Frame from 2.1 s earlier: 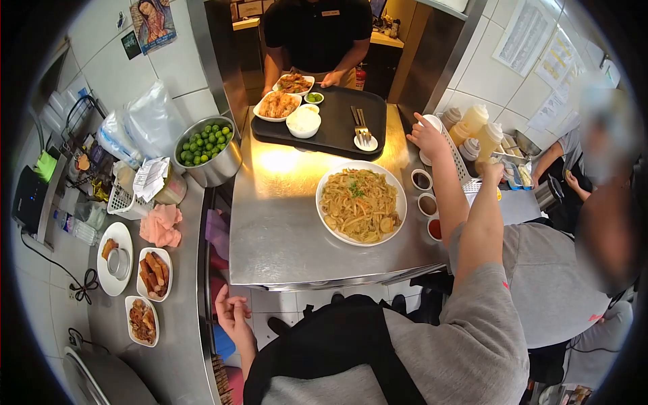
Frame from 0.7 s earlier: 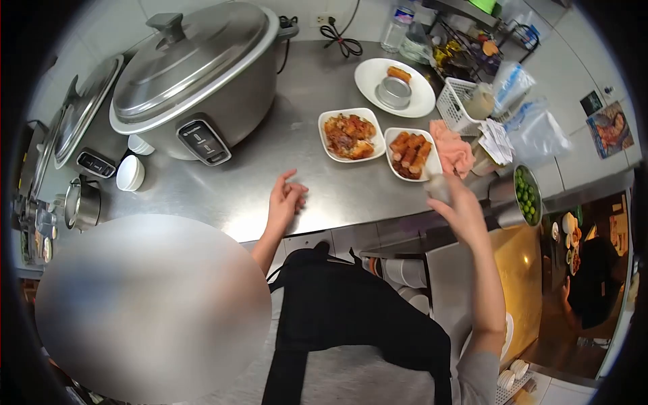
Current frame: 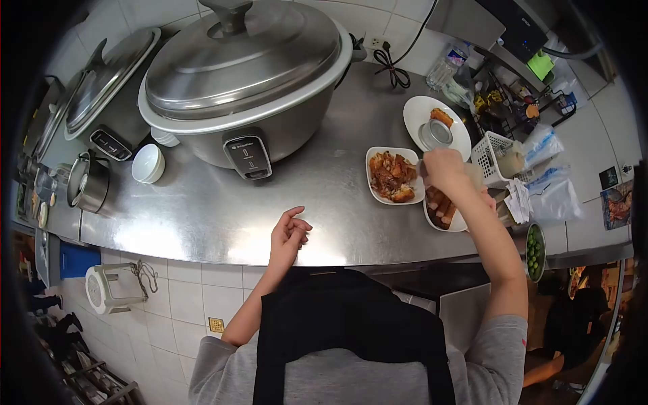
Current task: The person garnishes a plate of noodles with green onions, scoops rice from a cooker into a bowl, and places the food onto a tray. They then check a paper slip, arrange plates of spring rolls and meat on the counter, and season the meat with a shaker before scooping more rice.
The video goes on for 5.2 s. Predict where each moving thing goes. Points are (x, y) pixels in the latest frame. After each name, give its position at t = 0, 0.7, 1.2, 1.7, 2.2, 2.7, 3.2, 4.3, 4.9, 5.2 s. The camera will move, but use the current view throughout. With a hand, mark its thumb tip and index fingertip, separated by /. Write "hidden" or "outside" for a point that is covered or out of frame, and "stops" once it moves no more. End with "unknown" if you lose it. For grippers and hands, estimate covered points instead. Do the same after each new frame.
translucent seasoning bottle: (433, 172) (449, 190) hidden outside outside hidden hidden hidden hidden hidden
left hand: (303, 227)/(303, 210) (321, 225)/(321, 209) (445, 281)/(453, 269) (448, 315)/(456, 303) (413, 271)/(415, 256) (359, 176)/(351, 156) (485, 231)/(486, 213) (514, 263)/(508, 239) (463, 282)/(456, 291) (523, 365)/(533, 342)
right hand: (427, 185)/(431, 174) (426, 175)/(433, 162) (564, 381)/(571, 382) outside outside (478, 260)/(498, 249) (496, 272)/(503, 260) outside outside (516, 387)/(525, 373)

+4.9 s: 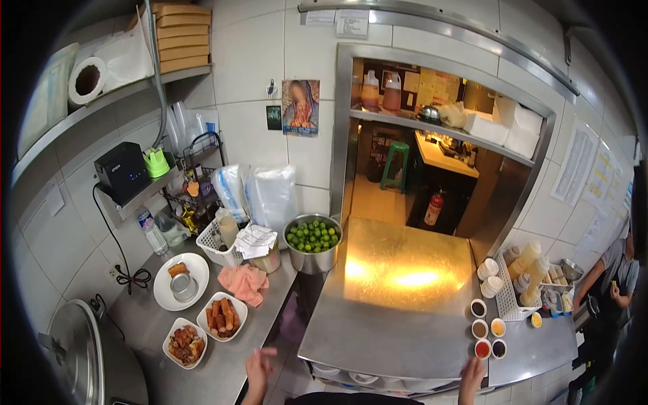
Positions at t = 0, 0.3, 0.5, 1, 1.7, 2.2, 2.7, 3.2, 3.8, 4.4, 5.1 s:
left hand: (260, 349)/(277, 351) (350, 327)/(346, 297) (325, 355)/(336, 355) (354, 333)/(351, 311) (321, 335)/(320, 314) (397, 364)/(408, 347) (297, 336)/(304, 323) (230, 311)/(241, 303) (232, 309)/(241, 303) (268, 303)/(284, 297) (322, 300)/(342, 302)
right hand: (469, 361)/(467, 356) (385, 334)/(389, 307) (383, 358)/(371, 356) (382, 332)/(383, 315) (398, 339)/(402, 318) (415, 324)/(425, 306) (369, 156)/(374, 131) (297, 41)/(306, 21) (302, 44)/(314, 23) (288, 302)/(268, 271) (549, 384)/(552, 384)

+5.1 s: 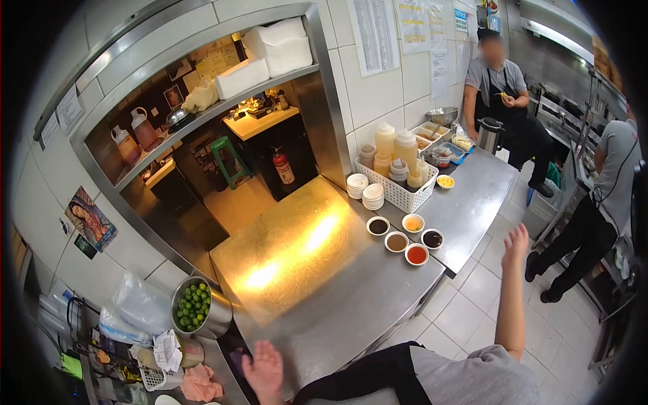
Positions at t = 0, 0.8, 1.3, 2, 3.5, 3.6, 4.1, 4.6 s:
left hand: (242, 355)/(256, 342) (298, 356)/(307, 345) (303, 329)/(322, 334) (367, 346)/(364, 324) outside/(300, 401) outside outside outside
right hand: (514, 226)/(518, 221) (364, 331)/(361, 330) (316, 309)/(303, 328) (377, 300)/(353, 325) (316, 362)/(313, 368) (306, 374)/(305, 380) outside outside

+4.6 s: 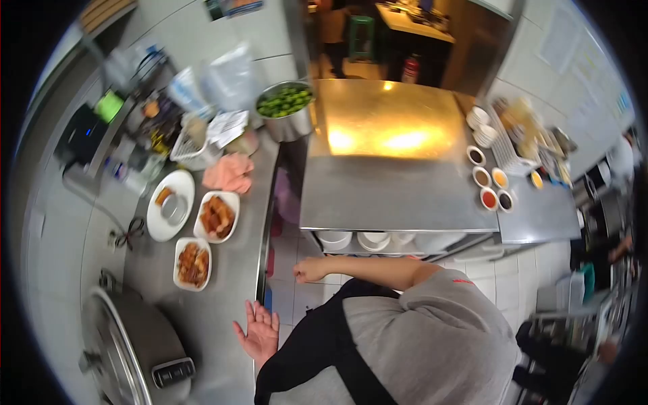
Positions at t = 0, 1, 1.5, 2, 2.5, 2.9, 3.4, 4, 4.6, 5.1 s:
left hand: (233, 321)/(247, 301) (501, 220)/(503, 223) (517, 229)/(514, 241) (469, 201)/(473, 207) (461, 224)/(458, 226) (482, 237)/(474, 238) (467, 237)/(468, 227) (331, 362)/(331, 351) (330, 367)/(335, 354) (351, 346)/(353, 337)
right hand: (301, 281)/(300, 276) (499, 222)/(501, 209) (507, 241)/(518, 233) (506, 250)/(514, 245) (454, 205)/(443, 203) (463, 206)/(442, 221) (435, 222)/(425, 229) (401, 275)/(395, 275) (399, 273)/(393, 271) (413, 257)/(406, 257)

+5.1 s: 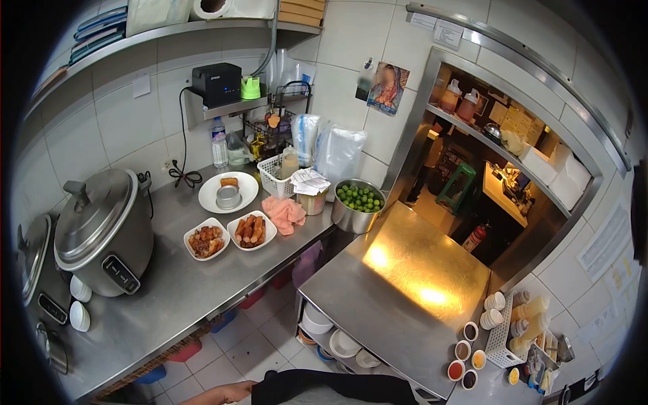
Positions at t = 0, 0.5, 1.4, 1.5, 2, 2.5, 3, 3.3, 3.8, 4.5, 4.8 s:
large steel rice cooker lid: (93, 213) (93, 213) (93, 213) (93, 213) (93, 213) (93, 213) (93, 213) (94, 197) (27, 230) (30, 243) (31, 246)
left hand: (257, 393)/(263, 390) (277, 385)/(280, 375) (176, 332)/(178, 325) (146, 327)/(146, 320) (143, 379)/(138, 374) unknown
right hand: (359, 369)/(353, 366) (348, 376)/(341, 372) (280, 338)/(279, 326) (274, 318)/(268, 307) (154, 242)/(145, 230) unknown

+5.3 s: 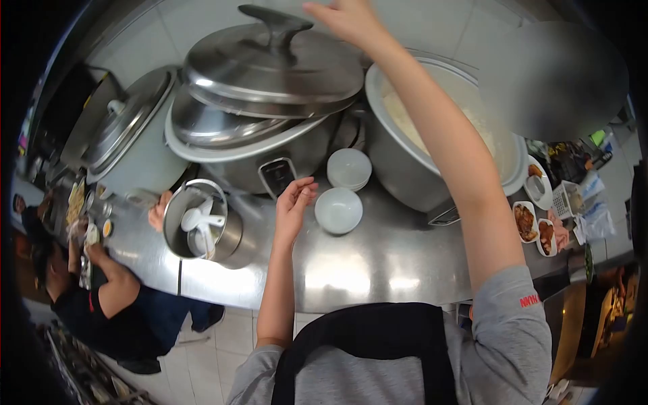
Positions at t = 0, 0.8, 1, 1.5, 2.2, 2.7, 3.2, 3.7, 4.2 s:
white rice bowl: (338, 210) (332, 230) (326, 227) (292, 264) (268, 306) (278, 331) (337, 309) (476, 160) (471, 157)
white plastic rice paddle: (200, 219) (200, 219) (200, 219) (200, 219) (200, 219) (194, 224) (224, 207) (493, 88) (472, 98)
left hand: (309, 189)/(312, 180) (310, 240)/(303, 233) (304, 237)/(297, 229) (275, 282)/(264, 269) (265, 331)/(260, 308) (247, 343)/(260, 320) (308, 340)/(323, 294) (509, 189)/(438, 142) (509, 175)/(471, 158)
right hand: (305, 7)/outside (344, 140)/(345, 135) (344, 143)/(343, 136) (350, 94)/(352, 91) (336, 150)/(337, 139) (194, 213)/(194, 212) (263, 226)/(251, 208) (502, 91)/(500, 85) (473, 97)/(471, 98)

